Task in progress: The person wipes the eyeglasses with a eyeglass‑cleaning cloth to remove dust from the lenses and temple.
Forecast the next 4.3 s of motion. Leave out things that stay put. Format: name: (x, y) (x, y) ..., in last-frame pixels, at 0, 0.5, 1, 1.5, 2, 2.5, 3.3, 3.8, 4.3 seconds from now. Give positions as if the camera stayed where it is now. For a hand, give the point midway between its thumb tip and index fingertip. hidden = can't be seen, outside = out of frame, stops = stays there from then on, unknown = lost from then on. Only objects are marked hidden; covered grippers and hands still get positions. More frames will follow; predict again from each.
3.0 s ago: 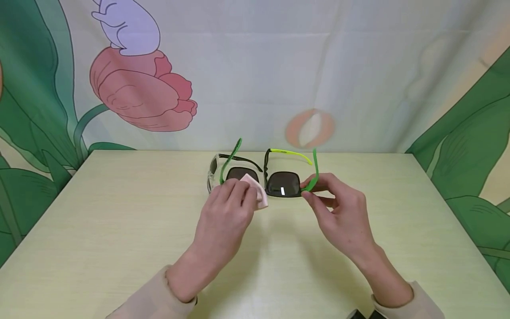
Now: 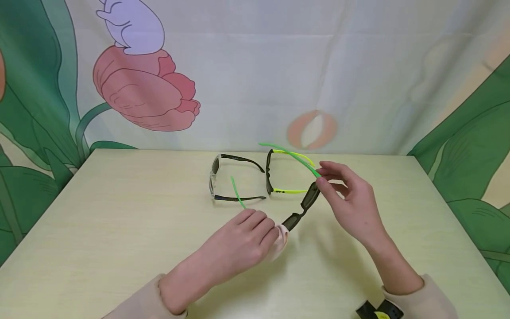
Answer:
black sunglasses with green temples: (301, 214) (296, 201) (303, 199) (308, 202) (315, 204) (320, 203) (315, 205) (309, 205) (317, 204)
left hand: (260, 221) (261, 216) (268, 223) (268, 225) (259, 221) (256, 218) (269, 226) (275, 229) (262, 224)
right hand: (305, 172) (289, 185) (287, 188) (291, 188) (296, 186) (299, 186) (297, 189) (293, 190) (299, 187)

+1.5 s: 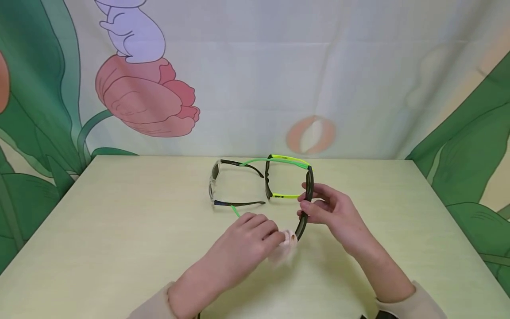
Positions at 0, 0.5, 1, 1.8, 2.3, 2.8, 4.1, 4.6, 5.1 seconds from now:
black sunglasses with green temples: (307, 206) (313, 208) (319, 207) (313, 209) (308, 208) (316, 208) (304, 212) (305, 213) (311, 213)
left hand: (267, 229) (258, 225) (255, 222) (268, 230) (274, 233) (261, 227) (268, 236) (264, 234) (249, 228)

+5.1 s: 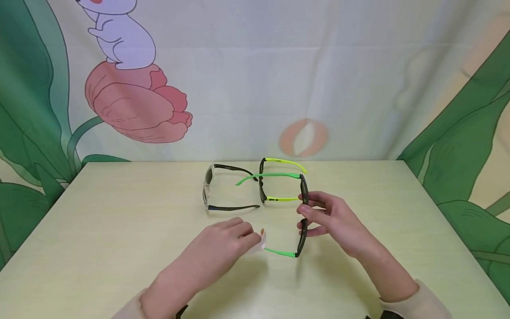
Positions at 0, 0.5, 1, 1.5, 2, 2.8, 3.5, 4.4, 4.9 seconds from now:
black sunglasses with green temples: (305, 215) (312, 217) (309, 224) (306, 230) (298, 235) (290, 240) (297, 234) (297, 231) (288, 234)
left hand: (243, 232) (235, 228) (229, 207) (231, 196) (241, 198) (260, 197) (248, 196) (236, 196) (246, 195)
right hand: (288, 199) (294, 200) (291, 207) (286, 211) (280, 216) (272, 220) (278, 215) (279, 211) (271, 215)

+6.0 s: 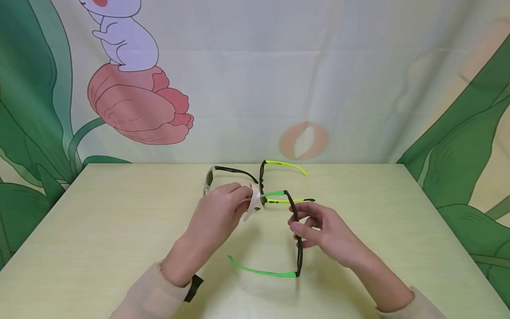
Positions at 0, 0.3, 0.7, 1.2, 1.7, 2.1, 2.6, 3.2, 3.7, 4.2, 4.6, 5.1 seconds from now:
black sunglasses with green temples: (298, 232) (304, 228) (312, 223) (331, 211) (348, 203) (350, 199) (353, 194) (352, 189) stops
left hand: (246, 198) (240, 197) (232, 198) (227, 203) (222, 208) (221, 212) (219, 215) (218, 216) (217, 217) (218, 219) (221, 220) (222, 222)
right hand: (280, 213) (286, 208) (293, 205) (311, 196) (326, 190) (329, 188) (332, 185) (337, 179) (339, 179) (341, 177) (323, 179) (297, 194)

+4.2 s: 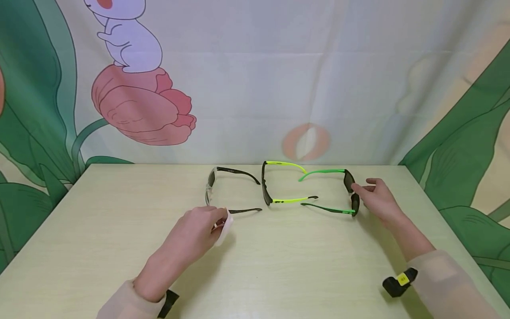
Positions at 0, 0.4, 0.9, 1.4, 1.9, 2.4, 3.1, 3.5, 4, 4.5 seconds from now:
black sunglasses with neon yellow temples: (264, 183) (264, 183) (264, 183) (264, 183) (264, 183) (265, 186) (268, 181) (270, 173) (269, 178) (267, 191)
left hand: (220, 220) (223, 220) (225, 222) (229, 224) (233, 227) (232, 227) (233, 226) (234, 224) (240, 208) (248, 205)
right hand: (343, 178) (324, 180) (299, 195) (279, 199) (272, 200) (273, 200) (282, 189) (288, 184) (291, 185) (290, 188)

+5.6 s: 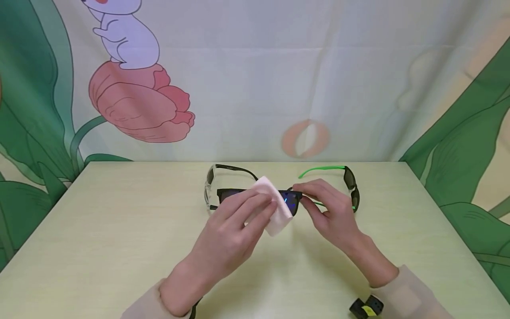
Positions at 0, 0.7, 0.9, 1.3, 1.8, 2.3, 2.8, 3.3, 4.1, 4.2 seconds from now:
left hand: (264, 203) (270, 212) (264, 210) (266, 203) (273, 208) (264, 203) (270, 203) (268, 206) (252, 205) (251, 205)

